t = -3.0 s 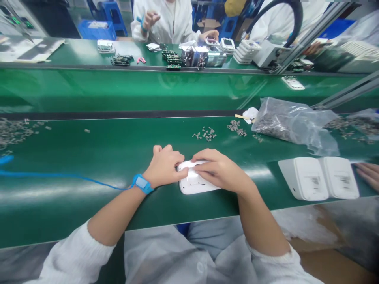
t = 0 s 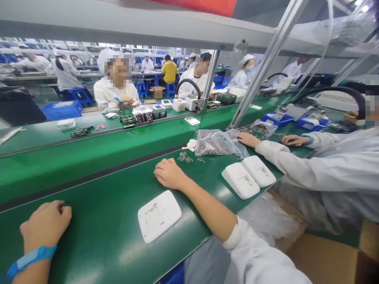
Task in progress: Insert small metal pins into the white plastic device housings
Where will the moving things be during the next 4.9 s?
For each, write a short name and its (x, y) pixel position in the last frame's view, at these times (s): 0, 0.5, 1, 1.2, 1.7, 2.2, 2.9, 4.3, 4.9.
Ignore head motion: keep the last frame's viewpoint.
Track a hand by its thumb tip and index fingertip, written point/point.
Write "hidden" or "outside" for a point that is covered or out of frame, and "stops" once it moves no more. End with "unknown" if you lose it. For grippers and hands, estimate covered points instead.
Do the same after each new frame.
white plastic device housing: (159, 215) (159, 215) (159, 215) (159, 215) (157, 218) (159, 218) (160, 223) (164, 223) (165, 224)
right hand: (158, 175)/(158, 175) (155, 176)/(155, 176) (148, 197)/(142, 198) (147, 201)/(140, 204) (147, 207)/(148, 211) (152, 206)/(149, 210) (157, 222)/(160, 227) (164, 214)/(165, 227) (158, 219)/(163, 232)

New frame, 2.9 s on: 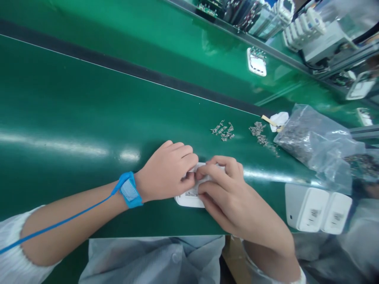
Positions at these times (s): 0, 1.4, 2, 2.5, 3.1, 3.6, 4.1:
white plastic device housing: (197, 187) (200, 189) (201, 190) (200, 192) (85, 196) hidden hidden
left hand: (190, 169)/(186, 173) (193, 172)/(185, 174) (194, 174)/(186, 175) (193, 173)/(186, 175) (70, 165)/(48, 173) outside outside
right hand: (203, 192)/(202, 197) (211, 185)/(207, 201) (204, 189)/(201, 203) (207, 190)/(198, 195) (224, 148)/(212, 149) (208, 150)/(197, 151) (204, 148)/(196, 150)

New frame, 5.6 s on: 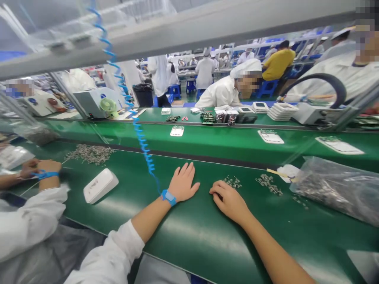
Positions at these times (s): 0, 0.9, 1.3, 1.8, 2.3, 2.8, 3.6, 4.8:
white plastic device housing: (365, 266) (365, 266) (365, 266) outside (232, 234) (221, 232) (220, 231) (223, 233)
left hand: (200, 184)/(198, 168) (167, 161)/(164, 155) (170, 160)/(173, 161) (188, 169)/(190, 168) (203, 191)/(205, 182) (210, 221)/(212, 204) (215, 220)/(213, 213) (215, 215)/(210, 213)
right hand: (217, 192)/(211, 195) (217, 193)/(211, 194) (216, 193)/(211, 193) (365, 272)/outside (215, 220)/(212, 210) (210, 220)/(206, 221) (220, 217)/(218, 218) (227, 220)/(220, 216)

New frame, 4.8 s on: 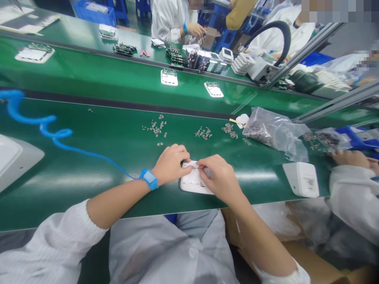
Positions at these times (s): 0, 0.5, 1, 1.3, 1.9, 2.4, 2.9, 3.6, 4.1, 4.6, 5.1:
white plastic device housing: (198, 178) (199, 177) (205, 180) (205, 185) (203, 186) (203, 186) (203, 186) (203, 186) (200, 185) (201, 186) (203, 186)
left hand: (190, 166)/(186, 165) (191, 166)/(186, 165) (191, 173)/(183, 169) (190, 178)/(183, 172) (161, 136)/(164, 132) (163, 138)/(166, 134) (162, 136)/(161, 132) (181, 154)/(176, 153) (186, 179)/(180, 176) (182, 176)/(178, 175) (185, 178)/(180, 175)
right hand: (202, 167)/(197, 166) (201, 167)/(194, 167) (214, 149)/(210, 144) (207, 147)/(204, 145) (193, 140)/(190, 142) (208, 132)/(205, 133) (210, 135)/(207, 135) (209, 141)/(207, 143) (195, 174)/(196, 179) (192, 175)/(194, 179) (193, 180)/(194, 179)

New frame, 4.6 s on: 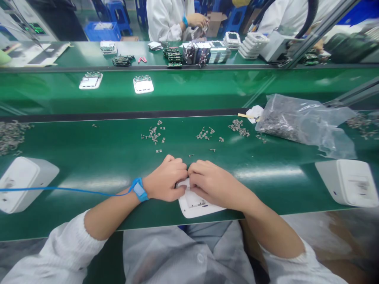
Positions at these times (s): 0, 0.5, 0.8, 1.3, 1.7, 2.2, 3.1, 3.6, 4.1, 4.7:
white plastic device housing: (201, 197) (203, 198) (204, 197) (203, 197) (203, 197) (202, 197) (200, 197) (150, 191) (81, 181) (81, 181)
white plastic device housing: (348, 182) (348, 182) (348, 182) (348, 182) (348, 182) (348, 182) (348, 182) (348, 182) (348, 182) (317, 175)
left hand: (182, 185)/(178, 184) (186, 188)/(180, 184) (188, 187)/(180, 184) (187, 189)/(182, 185) (187, 189)/(184, 184) (190, 188)/(184, 184) (180, 190)/(175, 189) unknown
right hand: (192, 184)/(195, 187) (193, 189)/(195, 188) (199, 188)/(200, 195) (200, 188)/(201, 196) (197, 184)/(195, 188) (198, 182)/(197, 187) (193, 152)/(192, 152) (188, 152)/(188, 154) (203, 134)/(201, 135) (317, 179)/(309, 177)

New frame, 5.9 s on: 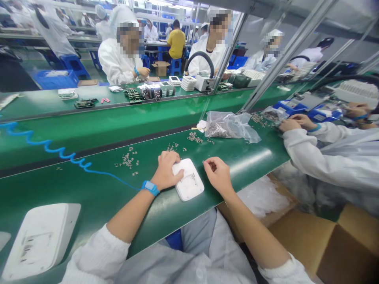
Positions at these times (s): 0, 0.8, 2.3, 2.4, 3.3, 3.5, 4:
white plastic device housing: (188, 179) (189, 192) (192, 180) (192, 180) (192, 180) (191, 180) (194, 182)
left hand: (181, 171)/(179, 166) (183, 191)/(199, 173) (181, 173)/(179, 171) (181, 173)/(179, 171) (182, 174)/(179, 171) (182, 174)/(179, 170) (184, 176)/(181, 172)
right hand: (205, 162)/(205, 165) (187, 149)/(186, 151) (184, 171)/(184, 172) (186, 172)/(185, 174) (189, 170)/(183, 171) (190, 170)/(187, 173) (193, 178)/(193, 184)

